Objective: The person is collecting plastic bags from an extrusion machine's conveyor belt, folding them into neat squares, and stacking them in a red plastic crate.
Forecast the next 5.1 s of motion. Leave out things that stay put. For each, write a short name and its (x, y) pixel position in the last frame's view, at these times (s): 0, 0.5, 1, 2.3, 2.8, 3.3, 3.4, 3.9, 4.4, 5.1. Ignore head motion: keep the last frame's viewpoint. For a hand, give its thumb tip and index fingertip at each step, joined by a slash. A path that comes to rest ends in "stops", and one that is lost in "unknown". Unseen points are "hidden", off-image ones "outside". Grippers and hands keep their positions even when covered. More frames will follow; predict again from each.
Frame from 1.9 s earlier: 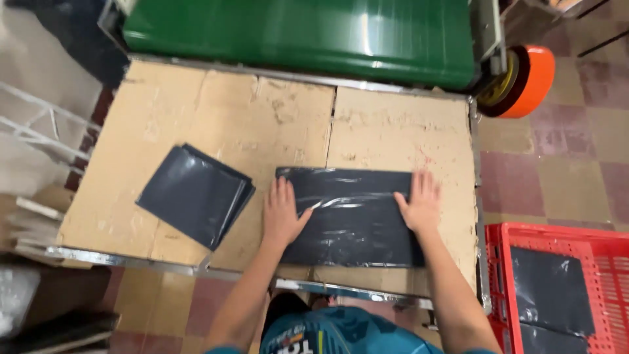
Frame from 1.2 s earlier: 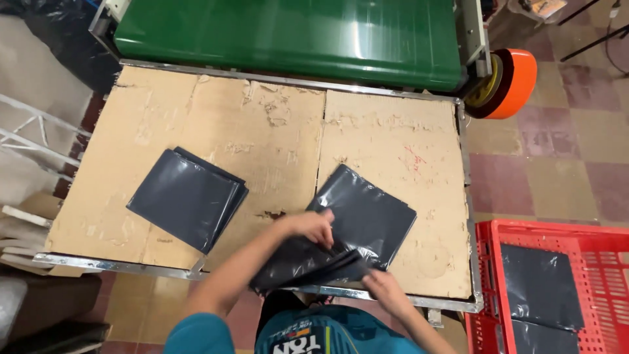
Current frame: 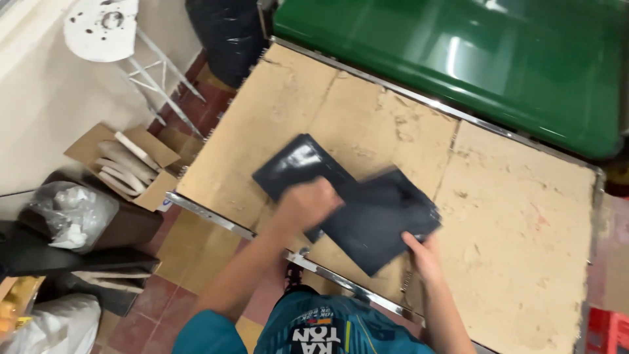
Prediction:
black plastic bag bundle: (383, 221) (307, 179) (311, 186) outside outside outside outside hidden hidden hidden
left hand: (339, 200)/(329, 194) (280, 154)/(268, 155) (307, 157)/(297, 144) unknown
right hand: (399, 233)/(409, 214) (342, 195)/(352, 184) (338, 204)/(368, 187) outside outside outside (536, 304)/(558, 302) (406, 220)/(433, 213) stops

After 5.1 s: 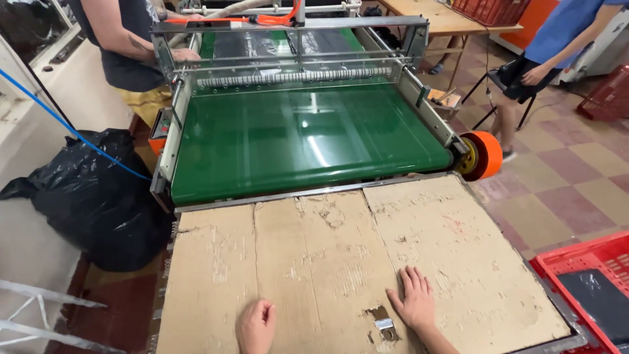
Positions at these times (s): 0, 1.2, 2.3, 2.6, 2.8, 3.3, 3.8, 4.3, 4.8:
black plastic bag bundle: (246, 49) (246, 49) (259, 231) (266, 327) (267, 279) (268, 270) (273, 284) (264, 291) (285, 302)
black plastic bag bundle: (322, 47) (322, 47) (420, 226) (422, 236) stops
left hand: (271, 307)/(269, 312) (255, 206)/(263, 211) unknown
right hand: (388, 290)/(401, 269) (396, 194)/(386, 198) (433, 339)/(444, 309) outside/(360, 346) (343, 283)/(341, 269) (339, 307)/(340, 302) (347, 308)/(355, 296) (287, 230)/(283, 211) (306, 253)/(307, 247)

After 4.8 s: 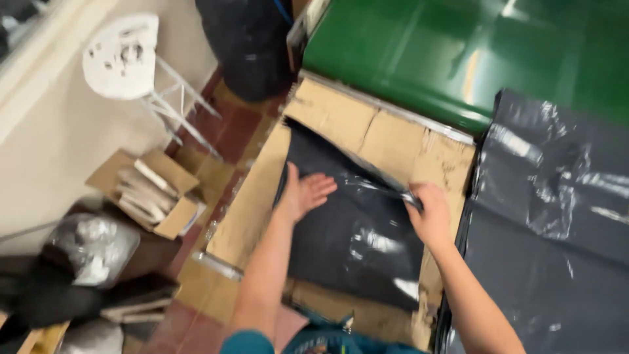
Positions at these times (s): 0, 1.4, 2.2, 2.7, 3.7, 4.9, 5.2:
black plastic bag bundle: (354, 226) (335, 246) (313, 246) (317, 251) stops
black plastic bag bundle: (550, 236) (550, 236) (550, 236) (573, 291) (583, 302) outside (549, 277)
left hand: (292, 165)/(327, 177) (295, 299)/(287, 299) (288, 233)/(278, 219) outside/(480, 350) outside (587, 303)/(586, 277) (504, 200)/(490, 200)
right hand: (404, 203)/(410, 198) (299, 308)/(305, 278) (513, 344)/(520, 338) (626, 343)/outside (594, 346)/(611, 344) outside (617, 270)/(619, 269)

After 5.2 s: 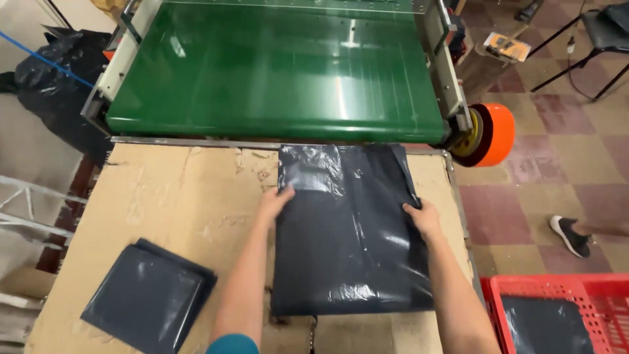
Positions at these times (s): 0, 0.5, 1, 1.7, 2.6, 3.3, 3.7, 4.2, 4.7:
black plastic bag bundle: (351, 231) (350, 228) (361, 242) (359, 275) (393, 300) (368, 324) (148, 311) (157, 300) (140, 334)
left hand: (287, 184)/(288, 187) (354, 222)/(349, 202) (298, 193)/(329, 200) (296, 285)/(283, 263) (349, 273)/(335, 281) (323, 342)/(308, 338) (89, 313)/(72, 312) (118, 280)/(105, 269) (139, 293)/(135, 282)
right hand: (404, 203)/(409, 202) (395, 198)/(410, 192) (397, 202)/(398, 197) (445, 318)/(423, 294) (419, 327)/(405, 322) (387, 327)/(391, 304) (201, 312)/(199, 304) (198, 306)/(215, 276) (167, 318)/(188, 274)

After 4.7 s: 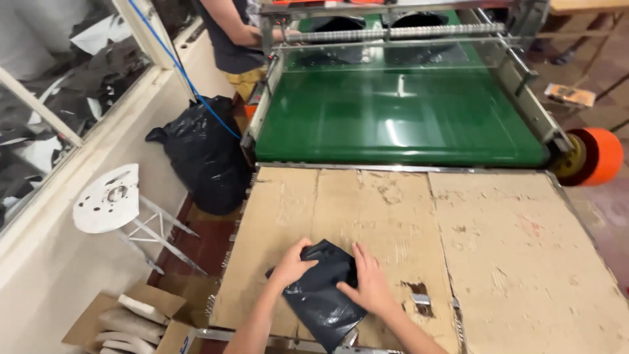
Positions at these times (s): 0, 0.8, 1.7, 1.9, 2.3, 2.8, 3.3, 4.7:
black plastic bag bundle: (319, 293) outside outside outside outside hidden hidden hidden
left hand: (315, 261)/(312, 251) (476, 312)/(471, 292) (431, 299)/(426, 299) (432, 301)/(428, 301) (439, 309)/(437, 308) (392, 302)/(391, 298) (290, 243)/(290, 248) (296, 252)/(293, 259)
right hand: (338, 283)/(354, 247) outside outside outside outside (430, 276)/(451, 259) (426, 273)/(446, 256) (427, 276)/(443, 259)

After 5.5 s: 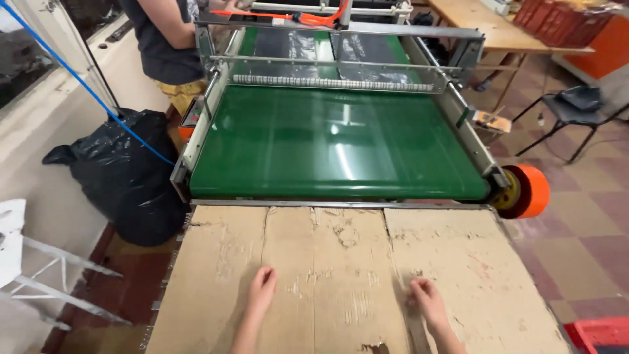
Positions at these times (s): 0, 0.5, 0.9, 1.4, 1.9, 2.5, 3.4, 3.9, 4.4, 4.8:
black plastic bag bundle: (280, 57) (280, 57) (280, 57) (267, 201) (262, 324) (276, 283) (273, 305) (273, 313) (286, 339) (279, 333)
black plastic bag bundle: (371, 61) (371, 61) (371, 61) (425, 205) (421, 248) stops
left hand: (275, 272)/(276, 274) (287, 208)/(291, 216) (268, 200)/(281, 202) (256, 293)/(256, 282) unknown
right hand: (412, 283)/(412, 285) (411, 220)/(407, 223) (420, 195)/(408, 200) (441, 309)/(447, 321) outside (332, 311)/(334, 308) (309, 241)/(312, 217) (296, 236)/(296, 225) (340, 350)/(332, 346) (284, 335)/(285, 315)

